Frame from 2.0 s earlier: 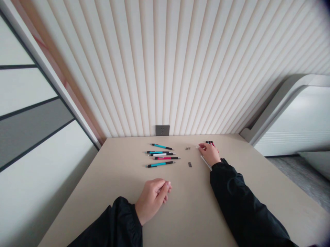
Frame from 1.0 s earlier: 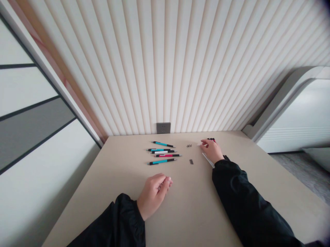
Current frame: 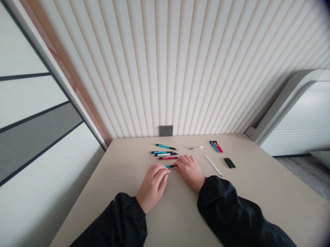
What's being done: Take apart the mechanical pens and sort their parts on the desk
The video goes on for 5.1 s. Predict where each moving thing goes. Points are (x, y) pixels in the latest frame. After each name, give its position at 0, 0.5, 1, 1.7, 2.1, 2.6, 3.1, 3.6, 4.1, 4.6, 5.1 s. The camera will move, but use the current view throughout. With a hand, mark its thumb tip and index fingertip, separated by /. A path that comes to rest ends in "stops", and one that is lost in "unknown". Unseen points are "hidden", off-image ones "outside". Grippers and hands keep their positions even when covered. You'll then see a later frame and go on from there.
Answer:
turquoise pen barrel with black clip: (168, 167) (168, 177) (169, 179) (169, 179) (169, 179) (169, 178) (168, 178) (168, 179) (168, 178) (169, 179) (169, 181)
silver pen tip: hidden hidden hidden hidden hidden hidden (176, 176) (177, 176) (192, 154) (195, 148) (194, 148)
left hand: (166, 176)/(172, 173) (169, 181)/(169, 179) (170, 182)/(170, 180) (168, 182)/(169, 178) (168, 182)/(169, 178) (168, 182)/(169, 179) (167, 181)/(168, 177) (167, 181)/(169, 179) (168, 181)/(168, 178) (168, 182)/(169, 179) (168, 183)/(170, 180)
right hand: (175, 168)/(174, 167) (174, 178)/(169, 179) (176, 176)/(178, 186) (176, 179)/(174, 180) (176, 180)/(174, 180) (176, 180)/(173, 179) (177, 178)/(173, 175) (177, 179)/(173, 176) (193, 157)/(189, 155) (198, 149)/(196, 145) (197, 149)/(194, 144)

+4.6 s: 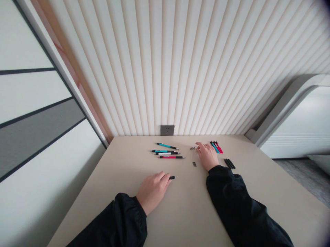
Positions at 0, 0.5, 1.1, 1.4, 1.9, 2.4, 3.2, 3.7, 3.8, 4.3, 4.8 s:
black pen grip section: hidden hidden hidden hidden hidden hidden hidden hidden hidden (179, 175) (187, 166)
left hand: (169, 181)/(170, 178) (169, 182)/(170, 179) (168, 180)/(169, 176) (169, 180)/(171, 177) (169, 183)/(168, 183) (169, 182)/(169, 179) (168, 182)/(168, 180) (168, 184)/(168, 183) (168, 183)/(168, 182) (167, 180)/(170, 176) (162, 176)/(163, 180)
right hand: (199, 149)/(196, 145) (197, 149)/(194, 144) (189, 159)/(185, 155) (176, 178)/(175, 181) (176, 180)/(180, 189) (177, 180)/(174, 180) (175, 184)/(174, 177) (177, 181)/(174, 177) (176, 181)/(173, 179) (178, 178)/(176, 176) (186, 165)/(184, 167)

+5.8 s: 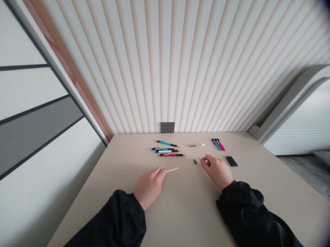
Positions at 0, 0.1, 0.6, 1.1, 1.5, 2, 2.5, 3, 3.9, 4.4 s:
black pen grip section: (207, 162) (208, 163) (206, 164) (205, 164) (205, 165) (211, 160) (246, 157) (236, 159) stops
white ink refill: (172, 169) (172, 170) (174, 169) (174, 170) (174, 171) (174, 172) (175, 171) (176, 171) (194, 161) (213, 158)
right hand: (202, 160)/(203, 164) (203, 161)/(205, 166) (201, 164)/(202, 165) (200, 164)/(199, 164) (199, 165)/(198, 164) (208, 157)/(203, 154) (239, 155)/(239, 150) (239, 157)/(235, 154) (203, 166)/(202, 169) (219, 165)/(219, 165)

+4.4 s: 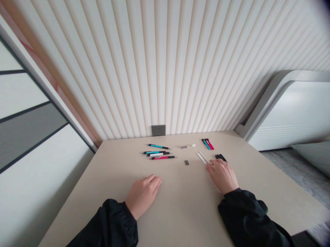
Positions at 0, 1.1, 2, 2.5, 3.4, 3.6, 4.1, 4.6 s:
turquoise pen barrel with black clip: hidden hidden hidden (165, 188) (167, 177) (166, 173) (163, 174) (160, 176)
left hand: (159, 181)/(160, 184) (160, 183)/(160, 185) (158, 181)/(165, 168) (165, 190)/(169, 173) (158, 178)/(161, 174) (159, 177)/(160, 170) (157, 178)/(158, 173) (156, 177)/(156, 173)
right hand: (209, 164)/(209, 164) (205, 164)/(200, 160) (203, 163)/(199, 157) (170, 190)/(165, 186) (172, 181)/(169, 179) (172, 180)/(169, 179) (172, 180)/(167, 176) (192, 159)/(189, 157)

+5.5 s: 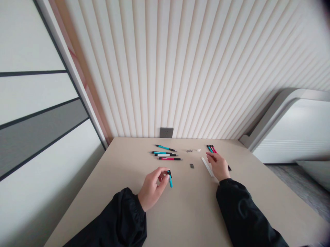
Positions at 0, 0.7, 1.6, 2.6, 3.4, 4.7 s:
turquoise pen barrel with black clip: (170, 179) (171, 178) (171, 180) (171, 180) (168, 175) (232, 147)
small white clicker piece: (207, 154) (208, 153) (203, 150) (202, 149) (202, 149) hidden
left hand: (168, 176)/(169, 172) (168, 176)/(169, 172) (168, 177)/(169, 173) (169, 177)/(170, 173) (164, 173)/(165, 167) (212, 152)/(216, 149)
right hand: (208, 156)/(207, 154) (210, 154)/(208, 152) (205, 151)/(202, 150) (204, 151)/(202, 146) (173, 181)/(169, 178) (234, 152)/(231, 154)

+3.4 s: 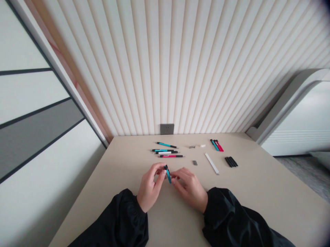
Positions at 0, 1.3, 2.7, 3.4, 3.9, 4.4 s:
turquoise pen barrel with black clip: (168, 174) (235, 141) (220, 138) (222, 139) stops
left hand: (165, 173)/(165, 166) (216, 148)/(220, 144) (225, 144)/(224, 141) (226, 144)/(226, 142) (227, 144)/(226, 143) (230, 144)/(230, 141)
right hand: (174, 180)/(170, 177) (240, 146)/(237, 148) (230, 140)/(228, 143) (232, 144)/(228, 141) (232, 143)/(227, 141) (234, 145)/(230, 142)

